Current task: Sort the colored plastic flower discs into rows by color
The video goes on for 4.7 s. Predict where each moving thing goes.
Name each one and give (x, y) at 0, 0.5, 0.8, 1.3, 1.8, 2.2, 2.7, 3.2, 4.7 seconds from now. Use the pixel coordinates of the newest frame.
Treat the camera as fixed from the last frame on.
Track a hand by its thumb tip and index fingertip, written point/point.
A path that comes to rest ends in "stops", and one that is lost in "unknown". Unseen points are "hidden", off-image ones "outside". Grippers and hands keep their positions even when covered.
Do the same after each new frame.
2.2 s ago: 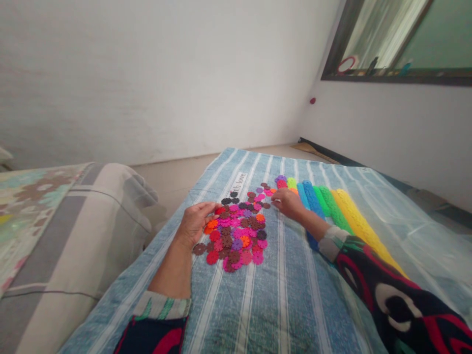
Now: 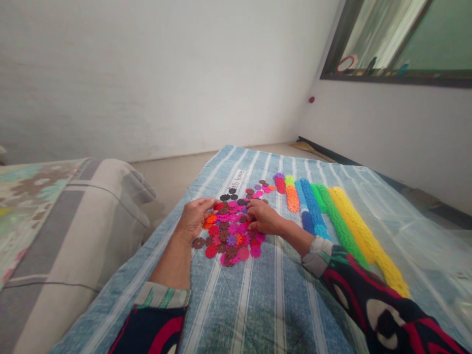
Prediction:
red plastic flower disc: (250, 217) (257, 210) (281, 188) (282, 189) (281, 188) (281, 188) (281, 188) (281, 188) hidden
red plastic flower disc: hidden hidden hidden hidden hidden hidden hidden (250, 244) (281, 190)
right hand: (249, 227)/(252, 225) (259, 207)/(260, 210) (283, 186)/(282, 190) (285, 189)/(283, 191) (269, 208)/(267, 210) (253, 242)/(250, 242) (255, 245)/(248, 245) (251, 248)/(251, 247) (283, 189)/(281, 192)

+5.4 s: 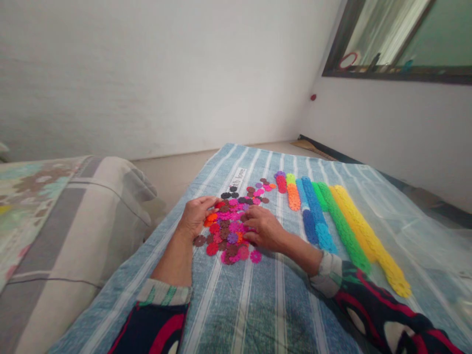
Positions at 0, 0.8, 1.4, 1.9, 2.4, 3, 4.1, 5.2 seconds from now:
red plastic flower disc: hidden (246, 232) (255, 221) (283, 187) (283, 189) (283, 189) (283, 189) hidden
red plastic flower disc: hidden hidden hidden hidden hidden hidden (243, 247) (283, 189)
right hand: (243, 235)/(246, 232) (240, 240)/(243, 238) (257, 216)/(256, 221) (289, 185)/(287, 190) (287, 188)/(287, 192) (255, 223)/(256, 229) (240, 258)/(241, 248) (288, 186)/(285, 188)

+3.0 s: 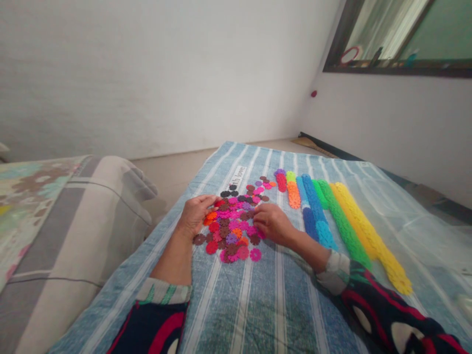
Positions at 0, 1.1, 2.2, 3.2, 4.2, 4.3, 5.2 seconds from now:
red plastic flower disc: hidden (242, 245) (282, 187) stops
right hand: (255, 222)/(255, 227) (239, 256)/(241, 247) (287, 184)/(284, 186) (256, 213)/(255, 214) (239, 229)/(240, 230) (238, 233)/(239, 235) (236, 213)/(237, 212)

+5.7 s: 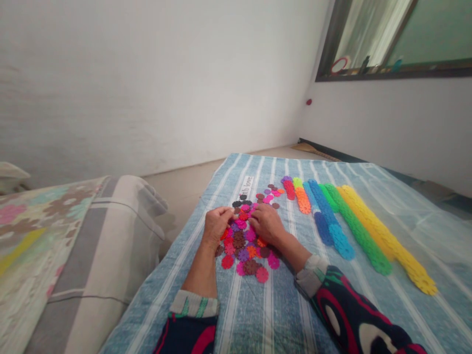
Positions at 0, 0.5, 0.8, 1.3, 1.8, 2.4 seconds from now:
red plastic flower disc: hidden (242, 213) (251, 212) (291, 194) stops
right hand: (249, 219)/(252, 223) (244, 217)/(245, 219) (253, 206)/(252, 211) (296, 191)/(295, 197) (294, 194)/(295, 198) (261, 201)/(262, 200)

